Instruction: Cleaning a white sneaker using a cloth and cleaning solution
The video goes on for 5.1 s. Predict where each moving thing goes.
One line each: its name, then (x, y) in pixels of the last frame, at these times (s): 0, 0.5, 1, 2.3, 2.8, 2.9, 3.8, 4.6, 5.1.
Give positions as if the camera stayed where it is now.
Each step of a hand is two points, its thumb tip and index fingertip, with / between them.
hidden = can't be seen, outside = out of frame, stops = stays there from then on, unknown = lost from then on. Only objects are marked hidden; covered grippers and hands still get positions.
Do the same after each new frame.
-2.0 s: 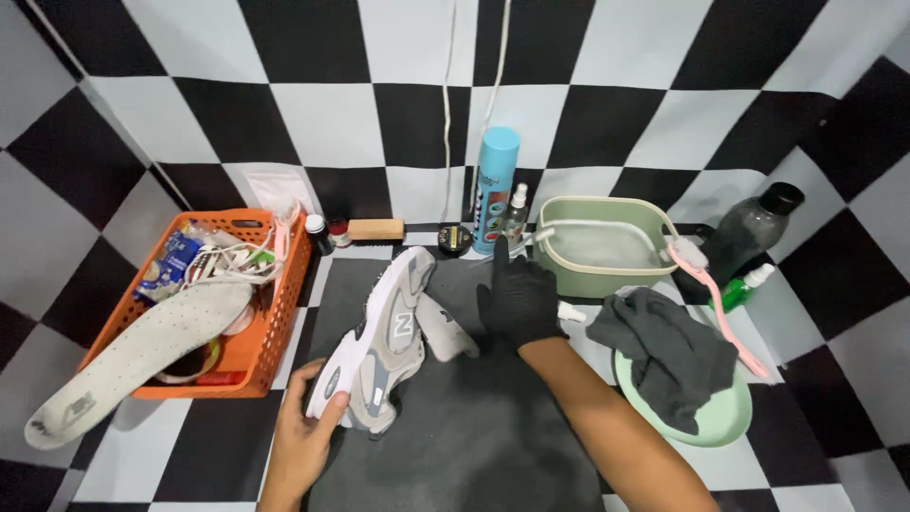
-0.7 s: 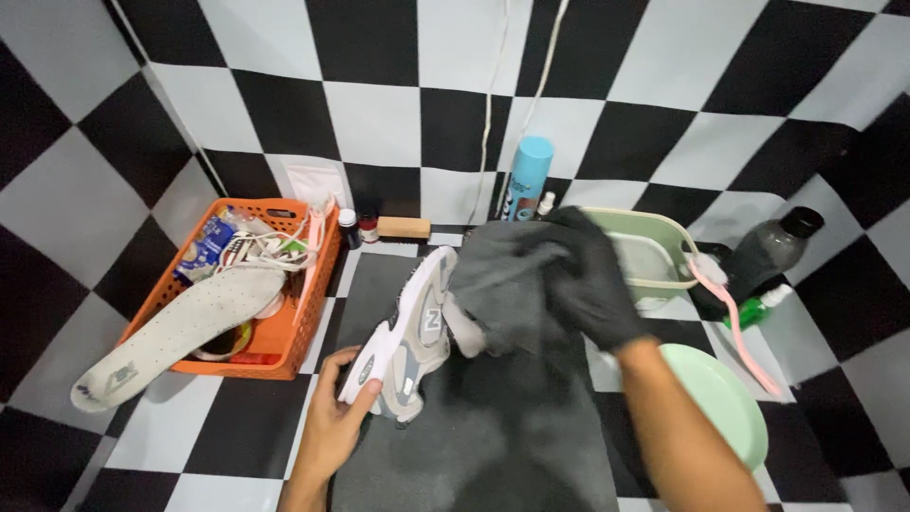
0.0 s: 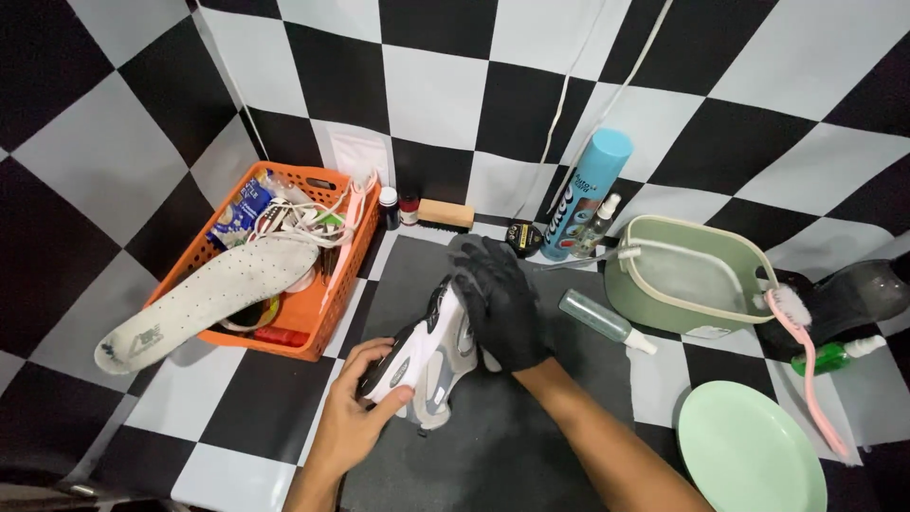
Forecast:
white and grey sneaker: (429, 356) (428, 334) (417, 347) (441, 336) (443, 338) (443, 338) (444, 333) (441, 339) (441, 340)
dark grey cloth: (481, 284) (501, 359) (489, 306) (560, 303) (779, 418) (751, 451) stops
small spray bottle of pale blue solution: (603, 321) (603, 321) (603, 321) (603, 321) (603, 321) (603, 321) (583, 307) (564, 305) (509, 292)
right hand: (463, 277)/(452, 257) (415, 356)/(403, 330) (537, 252)/(536, 230) (612, 293)/(607, 286) (857, 377)/(846, 333) (861, 366)/(845, 338) (583, 319)/(582, 291) (556, 302)/(556, 290) (494, 312)/(490, 255)

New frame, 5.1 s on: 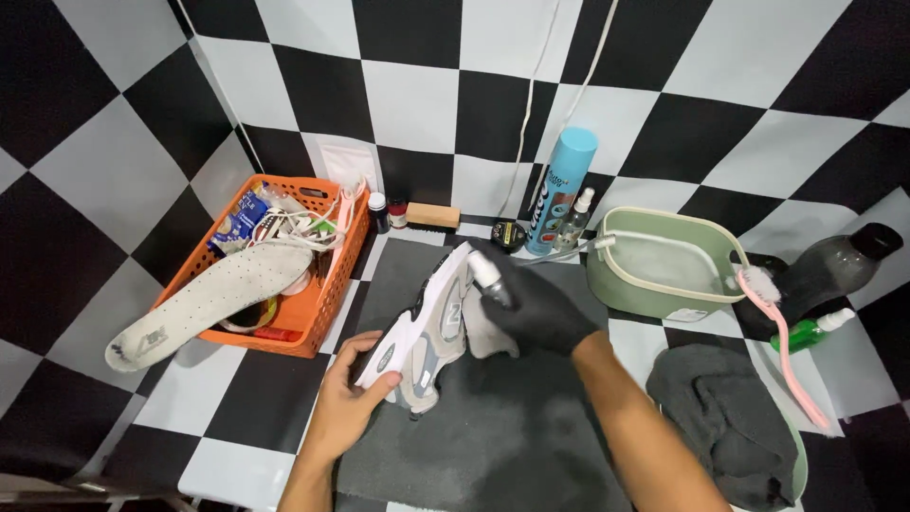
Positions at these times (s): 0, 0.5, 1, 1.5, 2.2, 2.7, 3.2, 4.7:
small spray bottle of pale blue solution: (491, 280) (429, 334) (449, 301) (500, 259) (516, 253) stops
small grey toothbrush: (566, 255) (566, 255) (566, 255) (566, 255) (566, 255) (566, 255) (587, 233) (441, 308)
right hand: (476, 299)/(471, 246) (431, 351)/(407, 315) (453, 321)/(434, 281) (486, 267)/(489, 227) (511, 248)/(516, 216) (537, 277)/(544, 232) (551, 258)/(553, 248) (453, 313)/(450, 312)

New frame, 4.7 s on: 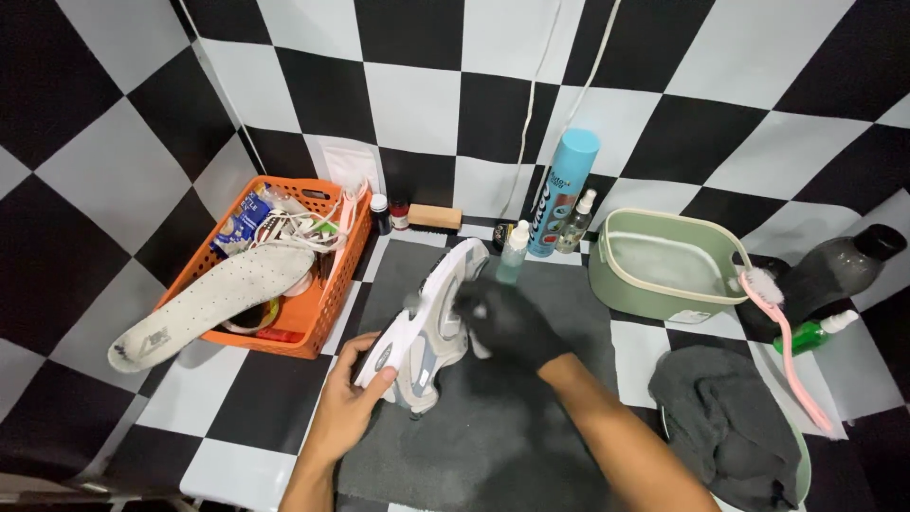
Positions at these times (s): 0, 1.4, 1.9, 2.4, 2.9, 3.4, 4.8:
small grey toothbrush: (444, 309) (470, 266) (471, 269) (549, 229) (651, 250) (655, 237) (445, 304)
right hand: (455, 314)/(452, 312) (472, 281)/(472, 285) (476, 282)/(481, 286) (560, 264)/(556, 237) (660, 254)/(656, 254) (666, 245)/(665, 249) (459, 321)/(458, 317)

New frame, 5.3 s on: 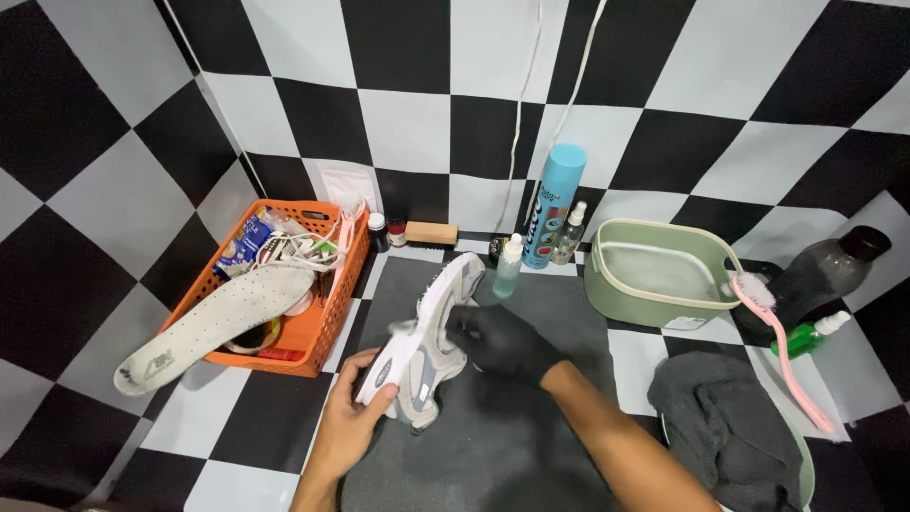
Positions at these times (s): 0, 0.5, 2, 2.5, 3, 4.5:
small grey toothbrush: (427, 329) (435, 316) (424, 355) (422, 350) (426, 357) (461, 282)
right hand: (449, 336)/(451, 334) (455, 326)/(454, 325) (440, 360)/(453, 362) (442, 352)/(449, 349) (445, 354)/(457, 354) (473, 297)/(472, 294)

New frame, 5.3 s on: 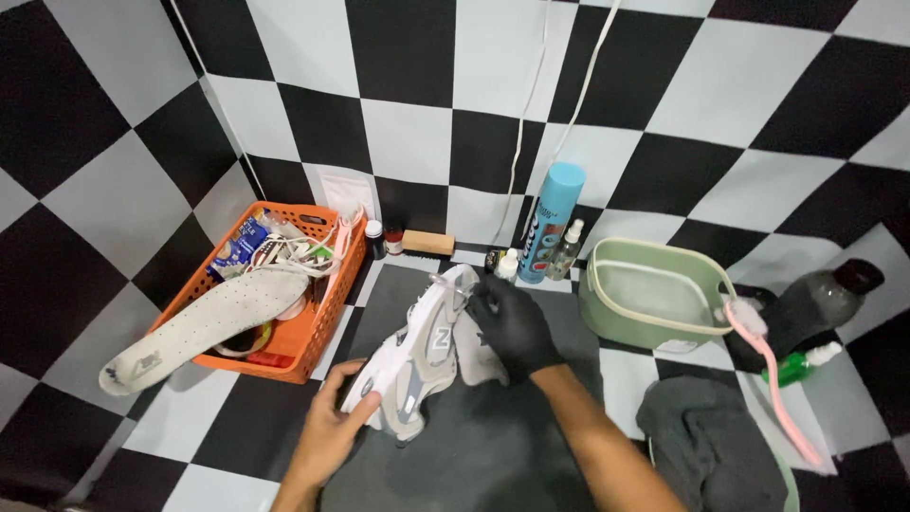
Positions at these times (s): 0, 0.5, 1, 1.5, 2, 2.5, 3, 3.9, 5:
right hand: (468, 302)/(469, 304) (473, 299)/(467, 300) (474, 301)/(465, 291) (465, 315)/(469, 315) (471, 301)/(466, 289) (475, 300)/(471, 294) (481, 298)/(477, 286) (460, 313)/(466, 300) (476, 298)/(483, 303)

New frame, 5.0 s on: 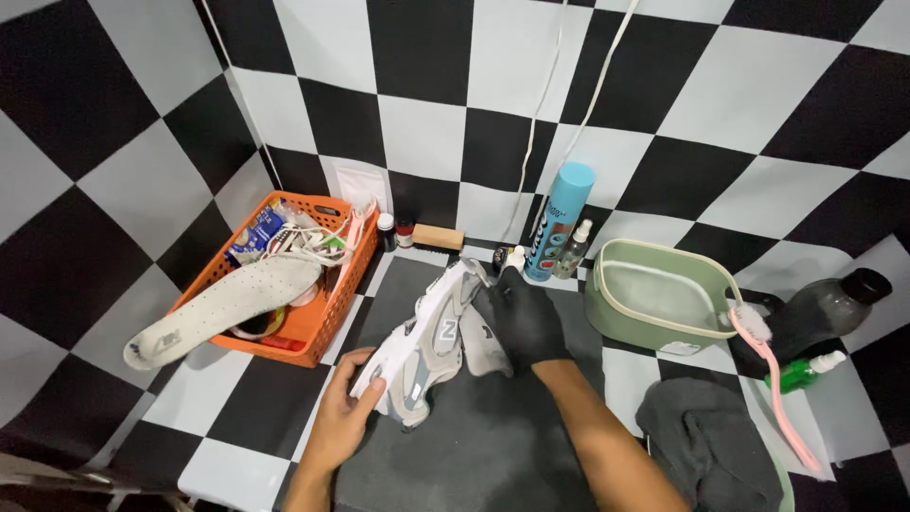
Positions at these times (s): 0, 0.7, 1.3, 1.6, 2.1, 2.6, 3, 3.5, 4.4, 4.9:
small spray bottle of pale blue solution: (513, 263) (513, 263) (513, 263) (513, 263) (517, 275) (552, 271) stops
small grey toothbrush: (481, 276) (482, 277) (469, 287) (472, 285) (531, 236) (564, 231) (488, 273) (472, 283) (452, 295) (467, 278)
left hand: (381, 377)/(383, 359) (411, 296)/(416, 291) (414, 283)/(432, 280) (411, 281)/(432, 283) stops
right hand: (483, 292)/(490, 297) (492, 290)/(497, 293) (485, 298)/(485, 295) (482, 292)/(483, 287) (514, 268)/(528, 271) (555, 257)/(569, 236) (504, 284)/(497, 269) (484, 290)/(479, 277) (475, 298)/(467, 287) (483, 290)/(476, 280)

